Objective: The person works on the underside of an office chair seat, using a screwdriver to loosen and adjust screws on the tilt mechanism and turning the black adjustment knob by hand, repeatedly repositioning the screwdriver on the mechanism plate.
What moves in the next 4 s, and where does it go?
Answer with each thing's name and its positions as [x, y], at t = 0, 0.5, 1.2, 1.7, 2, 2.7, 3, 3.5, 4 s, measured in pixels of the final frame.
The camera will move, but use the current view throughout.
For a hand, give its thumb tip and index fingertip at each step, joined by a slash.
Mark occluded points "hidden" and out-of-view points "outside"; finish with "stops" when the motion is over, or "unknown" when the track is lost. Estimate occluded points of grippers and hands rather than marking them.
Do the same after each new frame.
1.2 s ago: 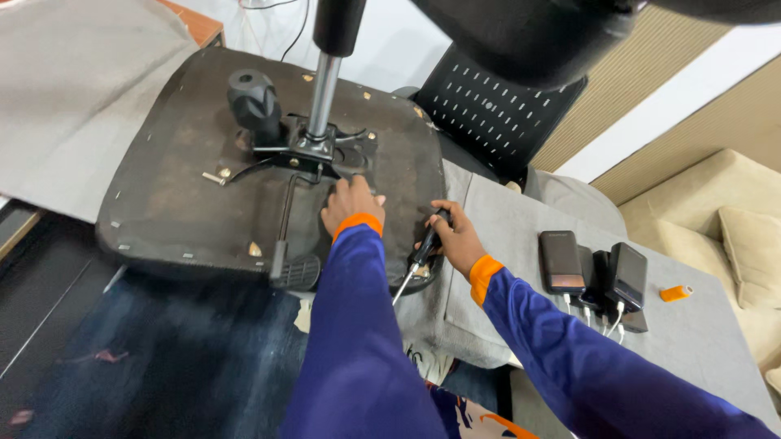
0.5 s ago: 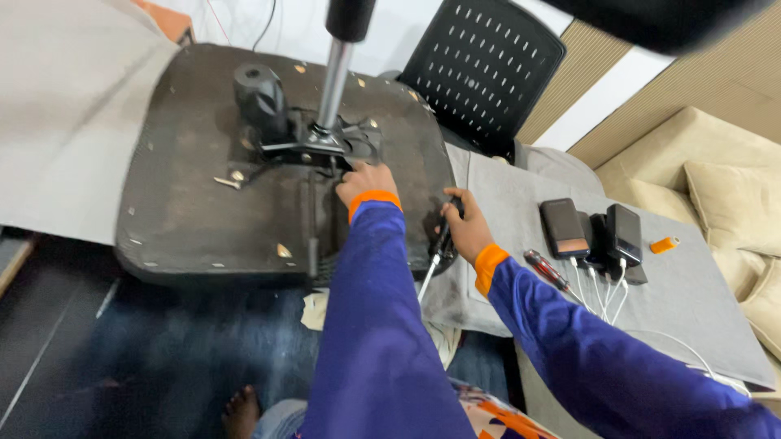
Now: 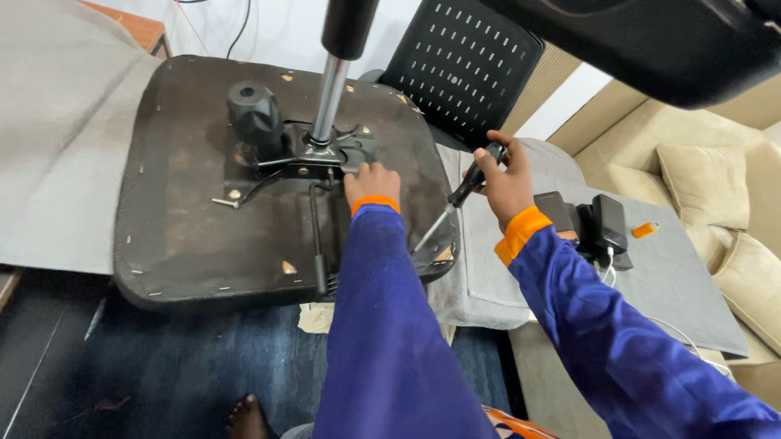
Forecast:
black-handled screwdriver: [461, 194] [469, 260] [467, 266] [447, 220] [427, 207] [400, 180] stops
left hand: [385, 188]/[388, 185] [383, 184]/[384, 183] [388, 183]/[385, 179] [387, 197]/[389, 188] [386, 191]/[389, 181] [392, 190]/[391, 180] [389, 187]/[387, 182] [394, 198]/[395, 195] [404, 208]/[403, 196]
right hand: [479, 154]/[489, 137] [454, 210]/[446, 208] [442, 216]/[437, 210] [470, 189]/[476, 177] [467, 198]/[472, 186] [437, 199]/[446, 181] [437, 203]/[446, 186] [443, 206]/[452, 188] [461, 226]/[474, 207]

